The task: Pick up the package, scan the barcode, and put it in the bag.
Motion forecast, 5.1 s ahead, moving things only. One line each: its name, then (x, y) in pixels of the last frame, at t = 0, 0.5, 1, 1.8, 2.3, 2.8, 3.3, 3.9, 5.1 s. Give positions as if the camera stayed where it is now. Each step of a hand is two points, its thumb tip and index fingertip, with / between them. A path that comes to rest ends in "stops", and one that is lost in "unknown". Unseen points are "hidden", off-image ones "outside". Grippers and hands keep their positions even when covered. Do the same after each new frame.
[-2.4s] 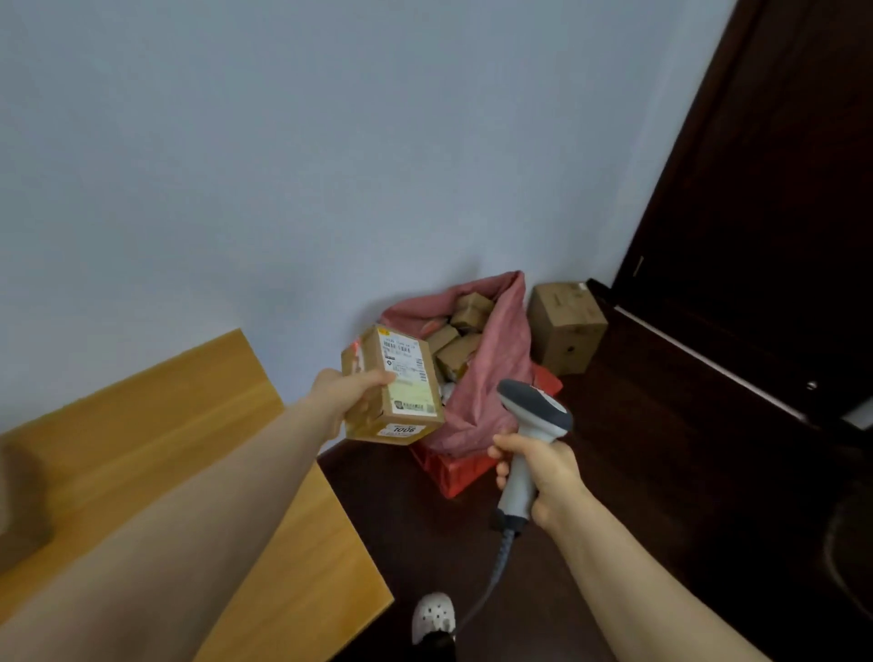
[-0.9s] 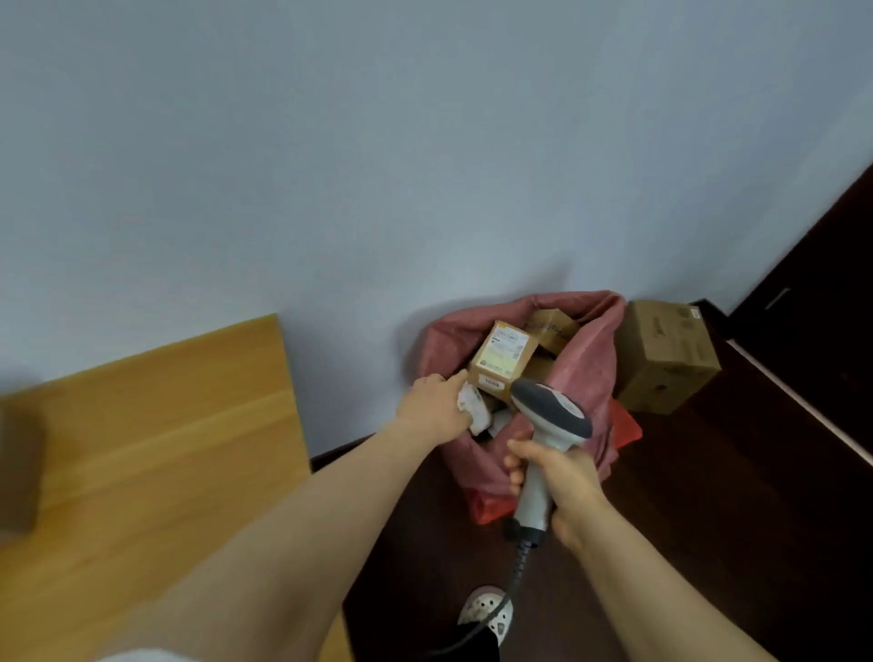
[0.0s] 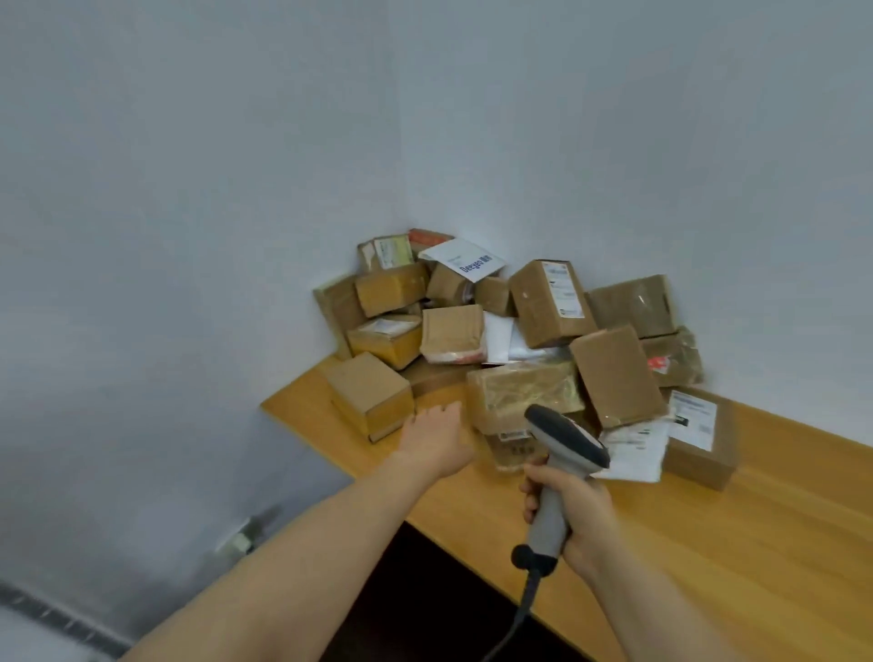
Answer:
gray handheld barcode scanner: (562, 468) (440, 332) (418, 260) (439, 262) (521, 312) (523, 320) (468, 305) (474, 306) outside
small box with yellow-green label and blue stripe: (386, 254) (386, 254) (382, 243) (401, 231) (453, 300) (456, 286) (411, 290) (417, 295) outside
left hand: (475, 446)/(457, 402) (370, 358)/(356, 335) (375, 246)/(363, 234) (393, 217)/(369, 203) (453, 274)/(456, 257) (457, 308)/(451, 297) (415, 309)/(394, 288) (417, 314)/(398, 295) outside
right hand: (520, 478)/(526, 478) (413, 341)/(418, 337) (397, 262)/(400, 261) (417, 266)/(422, 263) (490, 303)/(498, 312) (497, 299)/(503, 310) (432, 314)/(443, 318) (438, 316)/(449, 321) outside

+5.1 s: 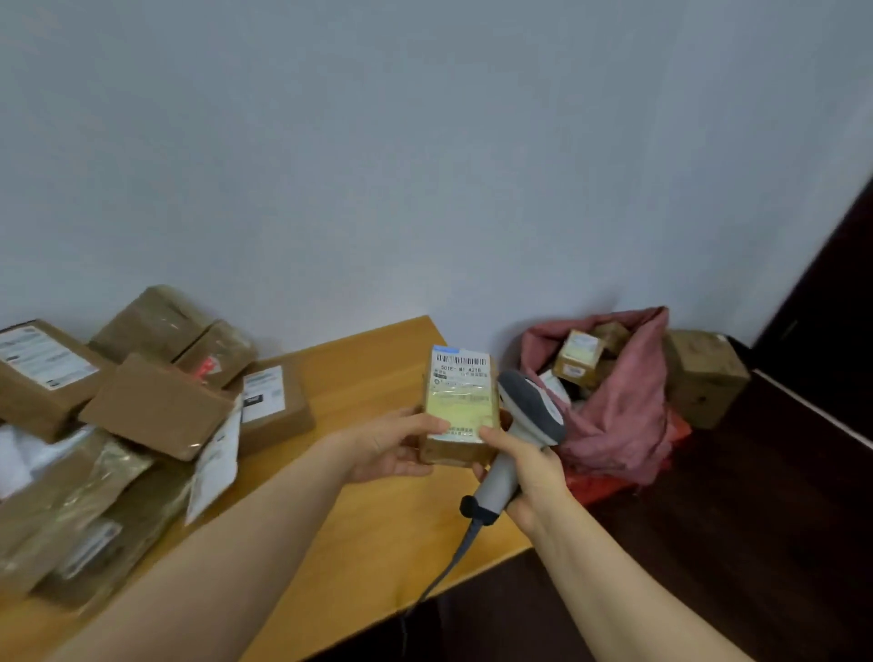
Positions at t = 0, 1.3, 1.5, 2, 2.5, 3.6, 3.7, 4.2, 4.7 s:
gray handheld barcode scanner: (521, 437) (648, 371) (688, 367) (706, 380) (703, 379) (401, 471) (317, 485) (26, 493) outside
small box with yellow-green label and blue stripe: (460, 404) (593, 345) (619, 342) (653, 381) (643, 383) hidden hidden hidden hidden
pink woven sack: (600, 396) (591, 384) (589, 378) (575, 389) (546, 394) (546, 394) (546, 394) hidden hidden
left hand: (455, 430)/(450, 418) (585, 351)/(564, 343) (615, 351)/(597, 347) (633, 385)/(629, 383) (618, 378)/(611, 375) (301, 527)/(257, 503) (200, 572)/(155, 550) outside outside
right hand: (475, 435)/(490, 429) (629, 373)/(637, 374) (665, 372)/(672, 364) (682, 379)/(693, 384) (679, 382)/(694, 381) (372, 499)/(377, 499) (279, 517)/(286, 516) outside outside

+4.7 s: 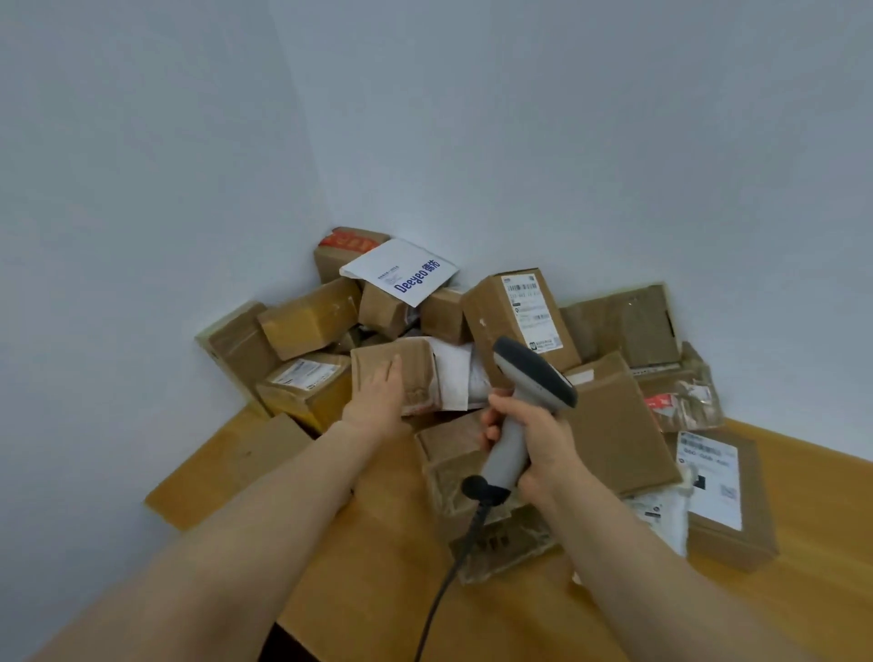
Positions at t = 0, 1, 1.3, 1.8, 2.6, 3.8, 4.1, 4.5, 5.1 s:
gray handheld barcode scanner: (525, 404) (529, 452) (556, 556) (621, 591) (562, 586) (410, 660) (423, 657) outside (401, 628)
cardboard box with white label and red-and-white tape: (397, 375) (439, 388) (451, 478) (479, 474) (408, 448) outside (309, 531) (315, 476) (314, 449)
left hand: (418, 421)/(394, 350) (438, 457)/(402, 321) (435, 484)/(416, 459) (411, 553)/(424, 461) (374, 527)/(384, 467) outside/(280, 648) (262, 592)/(301, 496) (292, 527)/(292, 458) (299, 483)/(284, 428)
right hand: (483, 402)/(489, 400) (483, 420)/(478, 428) (486, 550)/(505, 526) (535, 573)/(562, 548) (481, 556)/(519, 537) outside/(360, 623) (352, 636)/outside outside (328, 643)/outside

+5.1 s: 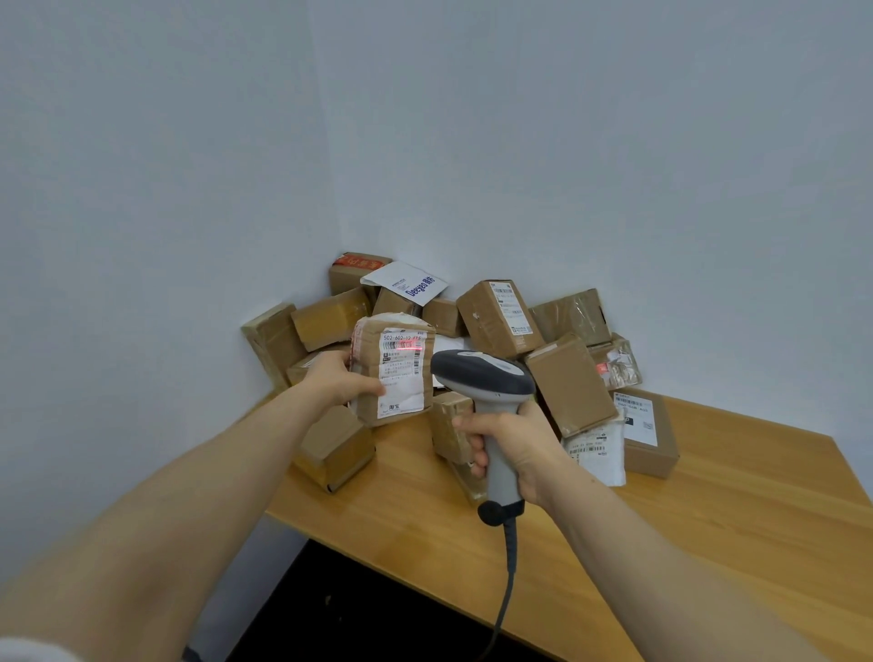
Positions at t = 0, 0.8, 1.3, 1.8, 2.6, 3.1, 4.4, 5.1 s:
gray handheld barcode scanner: (492, 405) (502, 405) (778, 524) outside outside outside (624, 463) (607, 509)
cardboard box with white label and red-and-white tape: (393, 369) (403, 372) (612, 423) outside outside outside stops
flat tape-wrapped cardboard package: (468, 480) (468, 480) (468, 480) (468, 480) (468, 480) (468, 480) (468, 480) (503, 531)
left hand: (385, 389)/(363, 363) (394, 393)/(380, 369) (605, 439)/(598, 426) outside outside outside (505, 506)/(498, 473) (517, 584)/(512, 564)
right hand: (450, 424)/(467, 427) (461, 423)/(478, 426) (710, 516)/(727, 517) outside outside outside (591, 478)/(601, 474) (577, 520)/(582, 517)

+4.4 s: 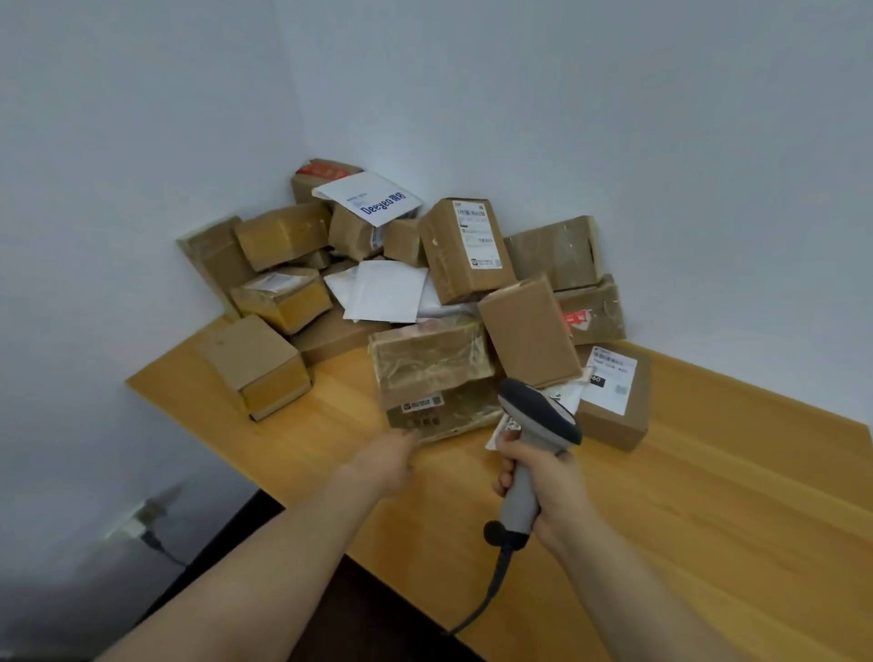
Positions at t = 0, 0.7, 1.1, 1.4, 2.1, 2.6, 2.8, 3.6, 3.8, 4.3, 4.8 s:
gray handheld barcode scanner: (535, 441) (508, 488) (508, 564) (536, 580) (538, 540) (454, 555) (459, 551) (497, 546) (667, 630) outside outside
flat tape-wrapped cardboard package: (445, 410) (451, 476) (457, 492) (454, 459) (468, 432) (406, 370) (409, 365) (449, 379) (552, 406) outside outside
left hand: (411, 464)/(418, 426) (405, 547)/(413, 523) (416, 586)/(389, 469) (429, 541)/(439, 523) (393, 571)/(399, 537) (323, 403)/(309, 357) (326, 396)/(309, 351) (372, 391)/(364, 366) (479, 428)/(478, 412) outside outside
right hand: (493, 452)/(501, 450) (472, 495)/(476, 494) (469, 570)/(475, 569) (490, 584)/(499, 578) (460, 538)/(491, 529) (406, 560)/(421, 577) (412, 563)/(430, 587) (441, 549)/(457, 558) (598, 601)/(611, 616) outside outside

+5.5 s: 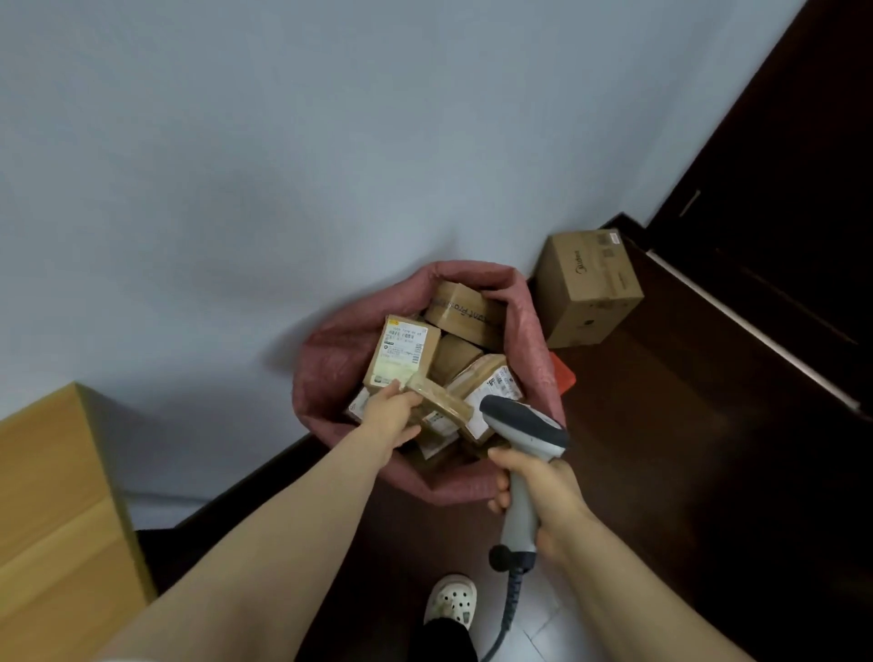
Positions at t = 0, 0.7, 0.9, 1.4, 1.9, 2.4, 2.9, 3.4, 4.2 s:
gray handheld barcode scanner: (524, 456) outside outside outside outside outside hidden hidden outside
left hand: (419, 399)/(399, 383) outside outside outside outside outside unknown
right hand: (487, 462)/(497, 470) outside outside outside outside outside unknown

